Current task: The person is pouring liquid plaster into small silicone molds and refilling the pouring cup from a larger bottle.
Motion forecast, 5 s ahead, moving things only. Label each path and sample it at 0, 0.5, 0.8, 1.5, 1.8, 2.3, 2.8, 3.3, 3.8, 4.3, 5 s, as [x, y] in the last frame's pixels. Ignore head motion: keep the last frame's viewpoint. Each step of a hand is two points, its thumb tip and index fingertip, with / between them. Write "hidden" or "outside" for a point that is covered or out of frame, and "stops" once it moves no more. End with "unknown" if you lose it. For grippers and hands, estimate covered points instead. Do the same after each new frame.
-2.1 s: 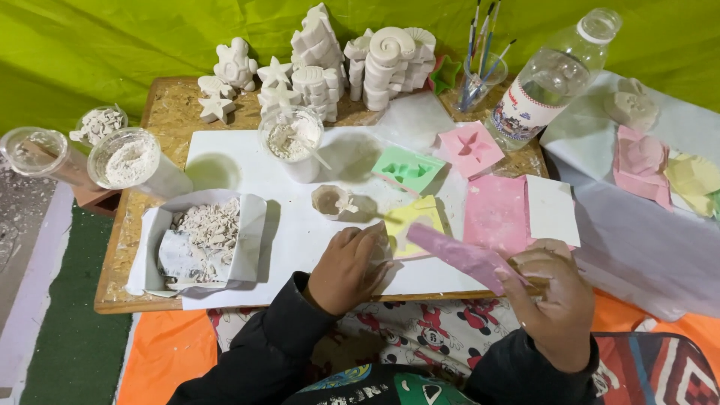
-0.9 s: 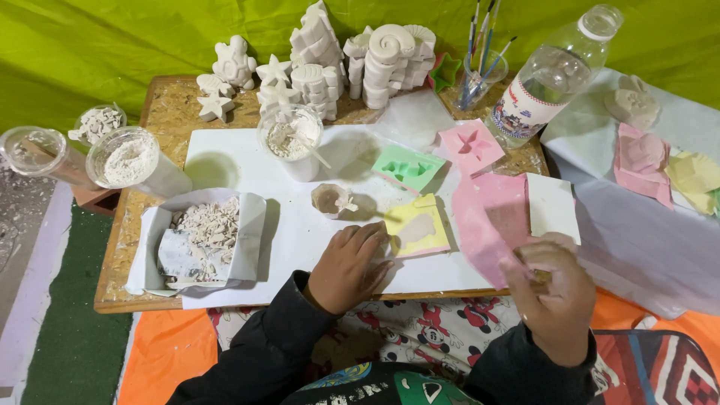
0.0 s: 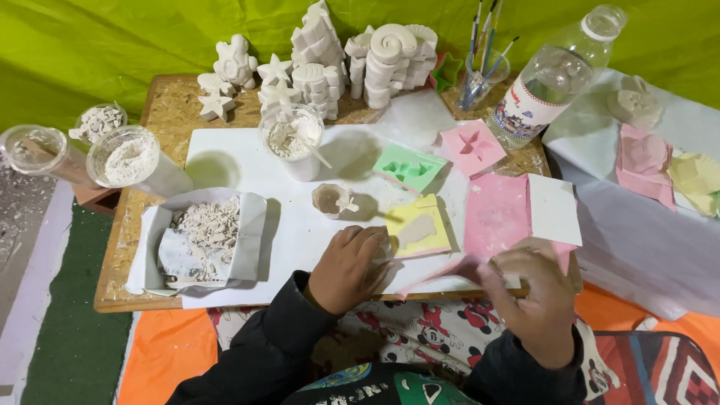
pink paper sheet: [450, 273] [465, 236] [456, 252] [444, 271] [433, 288] [465, 234] [506, 210] [493, 212] [500, 201] stops
small plaster mixing cup: [330, 200] [330, 200] [330, 200] [330, 200] [330, 200] [330, 200] [330, 200] [330, 200] [331, 205] [335, 206] [380, 141]
wooden stirring stick: [347, 205] [347, 205] [347, 205] [347, 205] [347, 205] [347, 205] [347, 205] [347, 205] [347, 205] [353, 206] [404, 143]
yellow silicone mold: [417, 228] [417, 228] [417, 228] [417, 228] [417, 228] [417, 228] [417, 228] [417, 228] [417, 228] [451, 222] [440, 215]
left hand: [391, 265]/[387, 237] [397, 264]/[388, 240] [396, 264]/[389, 239] [391, 263]/[388, 237] [395, 265]/[389, 237] [398, 265]/[390, 241] [388, 256]/[381, 245] [356, 229]/[302, 206] [357, 222]/[313, 185] [359, 215]/[329, 191] [408, 155]/[389, 124]
right hand: [484, 266]/[492, 271] [494, 254]/[499, 264] [493, 256]/[505, 265] [479, 263]/[491, 266] [469, 276]/[478, 281] [490, 259]/[497, 261] [536, 225]/[538, 238] [451, 251]/[456, 244] [449, 248]/[452, 246] [483, 223]/[485, 227] [473, 212]/[472, 210]

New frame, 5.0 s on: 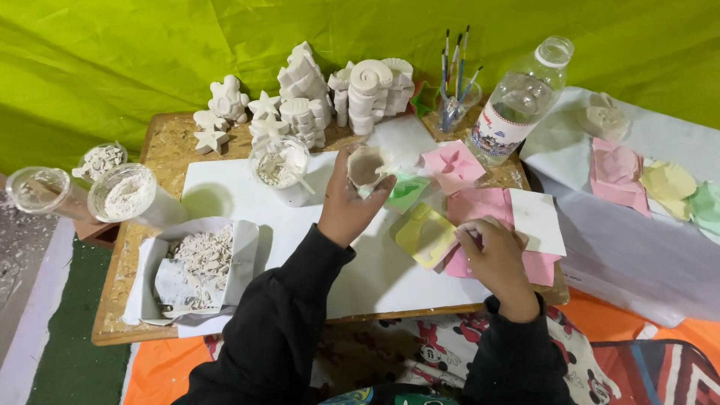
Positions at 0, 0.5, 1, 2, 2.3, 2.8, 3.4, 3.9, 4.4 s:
small plaster mixing cup: [364, 169] [366, 152] [374, 165] [403, 180] [414, 186] [408, 184] [404, 183] stops
wooden stirring stick: [385, 170] [385, 149] [390, 164] [429, 179] [444, 185] [438, 179] stops
clear plastic water bottle: [516, 108] [516, 108] [516, 108] [514, 113] [498, 122] [475, 131] stops
left hand: [390, 180]/[371, 153] [393, 161]/[370, 144] [392, 177]/[381, 155] [418, 197]/[408, 157] [429, 208]/[419, 167] [426, 203]/[414, 169] [424, 201]/[413, 168] stops
right hand: [457, 231]/[456, 229] [458, 217]/[459, 213] [548, 107]/[585, 88] [474, 123]/[545, 92] [468, 139]/[533, 101] [456, 139]/[502, 109] [455, 139]/[491, 114] [452, 159]/[491, 115] [452, 171]/[492, 117]

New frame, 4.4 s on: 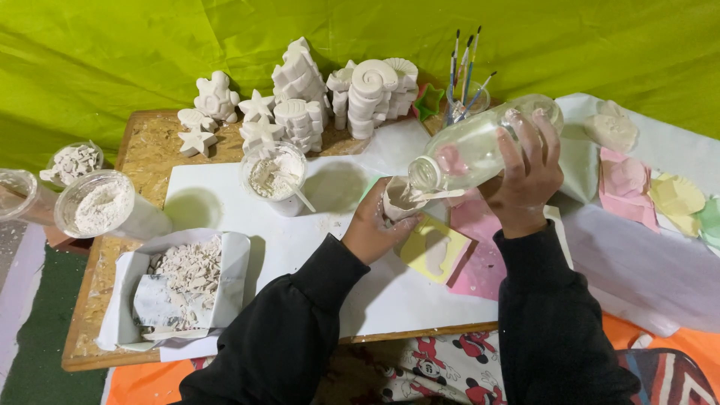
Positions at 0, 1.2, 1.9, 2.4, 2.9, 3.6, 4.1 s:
small plaster mixing cup: [402, 198] [401, 197] [397, 196] [394, 194] [390, 191] [386, 193] [388, 197]
wooden stirring stick: [436, 195] [432, 192] [429, 190] [423, 191] [418, 190] [396, 184] [395, 190]
clear plastic water bottle: [484, 146] [482, 145] [550, 119] [544, 114] [531, 118] stops
left hand: [424, 217]/[412, 182] [424, 219]/[410, 183] [421, 214]/[409, 183] [419, 210]/[404, 180] [410, 210]/[400, 178] [409, 210]/[398, 178] [409, 214]/[397, 185]
right hand: [458, 189]/[502, 131] [468, 146]/[499, 129] [507, 132]/[590, 109] [500, 132]/[578, 109] [497, 179]/[512, 137] [393, 180]/[391, 184] [395, 182]/[385, 186]

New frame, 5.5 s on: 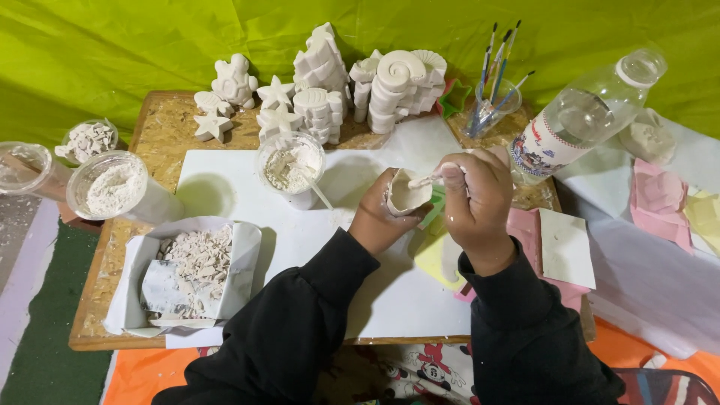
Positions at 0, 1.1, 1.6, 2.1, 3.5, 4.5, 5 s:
wooden stirring stick: [428, 180] [434, 183] [418, 204] [425, 197] [430, 189] [439, 192] [441, 193]
left hand: [431, 208]/[417, 179] [430, 210]/[422, 179] [426, 218]/[422, 193] [433, 217]/[422, 187] [433, 218]/[426, 186] [431, 235]/[424, 192] [425, 237]/[424, 193]
right hand: [448, 163]/[436, 172] [438, 168]/[433, 181] [428, 190]/[420, 200] [435, 181]/[424, 193] [475, 145]/[453, 170] [479, 146]/[458, 173] [481, 151]/[460, 177]

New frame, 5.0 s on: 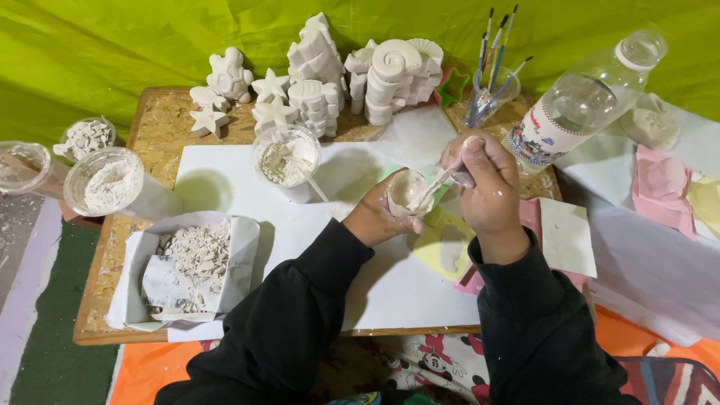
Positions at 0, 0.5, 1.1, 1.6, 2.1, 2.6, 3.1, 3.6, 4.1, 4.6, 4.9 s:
wooden stirring stick: [436, 183] [447, 189] [424, 179] [420, 178] [415, 197] [426, 186] [412, 184] [429, 195] [417, 191] [429, 175] [436, 181]
left hand: [423, 229]/[421, 185] [426, 233]/[426, 190] [429, 208]/[411, 175] [433, 208]/[419, 178] [432, 209]/[420, 179] [435, 209]/[420, 180] [440, 217]/[426, 187] stops
right hand: [477, 140]/[456, 167] [486, 137]/[467, 166] [421, 175]/[422, 180] [428, 170]/[427, 176] [435, 184]/[422, 197] [430, 179]/[428, 192] [419, 171]/[415, 179] [430, 173]/[430, 189] [425, 179]/[415, 188] [449, 160]/[440, 166] [447, 150]/[441, 161]

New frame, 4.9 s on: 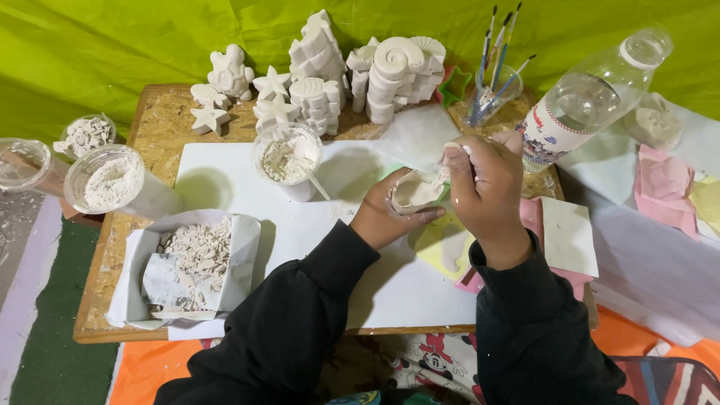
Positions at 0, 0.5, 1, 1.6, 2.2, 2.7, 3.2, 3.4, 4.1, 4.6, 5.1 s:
small plaster mixing cup: [415, 194] [418, 211] [418, 195] [412, 198] [410, 189] stops
wooden stirring stick: [439, 179] [424, 202] [440, 180] [420, 198] [431, 184] [432, 184] [433, 180] [437, 181] [442, 179] [438, 177] [447, 172]
left hand: [444, 214]/[430, 183] [448, 233]/[442, 201] [441, 212]/[428, 178] [443, 219]/[431, 188] [444, 209]/[427, 176] [444, 210]/[427, 181] [440, 211]/[425, 179] [442, 209]/[427, 175] [440, 211]/[424, 174] [441, 211]/[427, 175] [435, 210]/[417, 175]
right hand: [451, 147]/[444, 159] [424, 197]/[415, 201] [443, 150]/[447, 162] [418, 187]/[414, 195] [437, 168]/[438, 181] [466, 148]/[452, 173] [474, 141]/[455, 169] [462, 139]/[452, 168] [479, 134]/[462, 164] [478, 133]/[460, 165] [489, 131]/[476, 158]

